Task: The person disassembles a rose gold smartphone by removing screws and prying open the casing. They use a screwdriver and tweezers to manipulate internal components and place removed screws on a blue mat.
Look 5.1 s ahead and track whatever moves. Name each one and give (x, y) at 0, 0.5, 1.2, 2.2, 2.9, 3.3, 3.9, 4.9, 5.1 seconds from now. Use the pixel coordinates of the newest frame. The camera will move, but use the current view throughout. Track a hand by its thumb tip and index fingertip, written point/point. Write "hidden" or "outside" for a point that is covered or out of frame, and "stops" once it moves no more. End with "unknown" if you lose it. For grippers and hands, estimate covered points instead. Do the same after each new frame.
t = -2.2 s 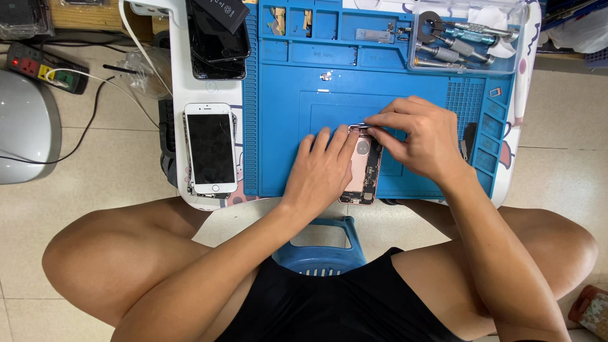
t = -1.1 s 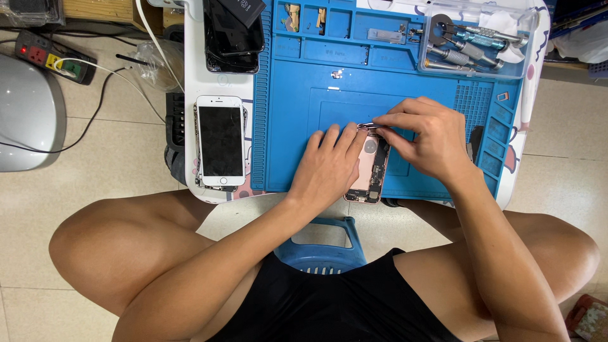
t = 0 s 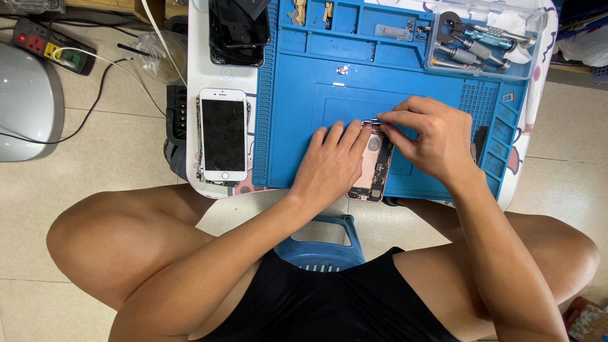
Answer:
curved metal tweezers: (389, 123) (390, 123) (420, 115) (421, 120) (413, 125) (411, 126) (421, 118) (409, 117) (407, 119)
right hand: (383, 120)/(380, 121) (384, 120)/(379, 120) (408, 112)/(405, 102) (416, 106)/(424, 103) (385, 118)/(387, 122) (385, 120)/(387, 125) (395, 113)/(398, 115) (389, 113)/(390, 115) (387, 113)/(388, 117)

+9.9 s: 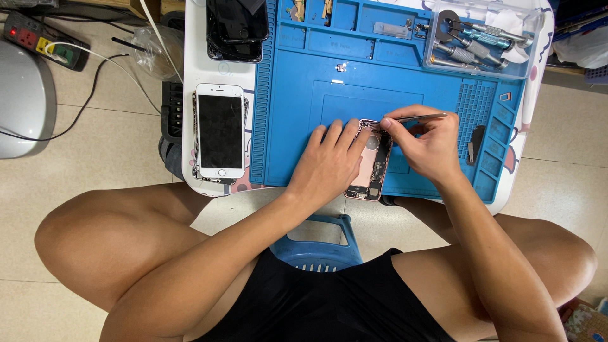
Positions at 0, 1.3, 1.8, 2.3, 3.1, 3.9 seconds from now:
curved metal tweezers: (410, 119) (413, 118) (412, 118) (411, 118) (410, 119) (411, 105)
right hand: (385, 119)/(384, 119) (389, 117)/(387, 118) (388, 118)/(387, 119) (387, 118)/(386, 119) (385, 118)/(384, 119) (423, 109)/(405, 99)

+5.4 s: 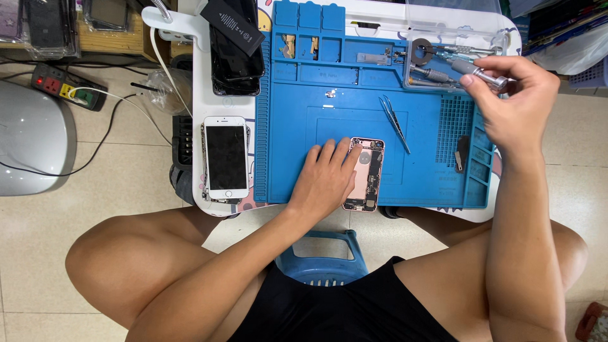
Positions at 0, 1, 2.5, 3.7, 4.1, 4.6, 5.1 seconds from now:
gray precision screwdriver: (474, 72) (388, 123) (375, 132) (358, 135) (357, 135) hidden hidden
right hand: (463, 74)/(474, 63) (387, 124)/(390, 116) (363, 134)/(371, 129) (362, 121)/(355, 126) (369, 127)/(358, 126) (354, 118)/(350, 125) (355, 120)/(359, 117)

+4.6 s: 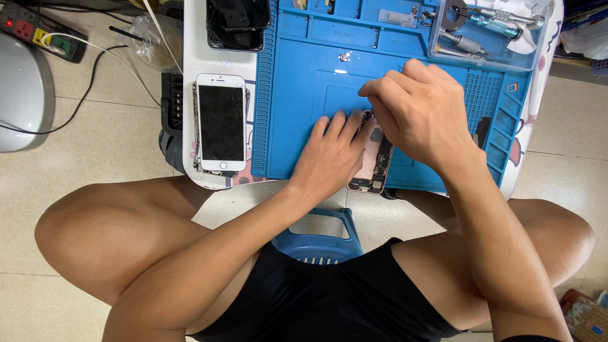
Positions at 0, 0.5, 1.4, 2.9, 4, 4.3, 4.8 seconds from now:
curved metal tweezers: (410, 74) (410, 74) (410, 74) (410, 74) (424, 107) (424, 108) (416, 107)
left hand: (361, 149)/(371, 119) (363, 148)/(369, 116) (364, 149)/(369, 117) (353, 137)/(369, 120) (375, 154)/(375, 115) stops
right hand: (374, 85)/(369, 93) (375, 87)/(380, 84) (387, 87)/(389, 86) (457, 70)/(458, 68) (393, 116)/(399, 116) stops

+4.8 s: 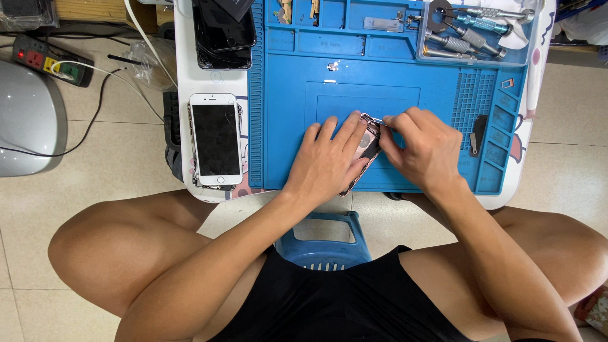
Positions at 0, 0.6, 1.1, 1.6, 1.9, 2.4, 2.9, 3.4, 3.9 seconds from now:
rose gold phone casing: (355, 154) (356, 153) (356, 154) (359, 153) (360, 154) (376, 155) (378, 150) stops
curved metal tweezers: (386, 123) (390, 127) (388, 125) (425, 99) (431, 107) (446, 51) (406, 75) (387, 73) (402, 84)
left hand: (368, 161)/(365, 123) (369, 161)/(366, 122) (369, 161)/(366, 122) (366, 162)/(366, 124) (355, 197)/(358, 153) (368, 197)/(363, 184) (382, 191)/(376, 177) (378, 190)/(373, 176) (356, 121)/(353, 108)
right hand: (383, 120)/(388, 125) (385, 125)/(389, 125) (383, 122)/(386, 123) (417, 97)/(418, 92) (425, 90)/(417, 84) (409, 96)/(425, 39) (379, 72)/(380, 67) (366, 68)/(365, 66) (375, 80)/(372, 77)

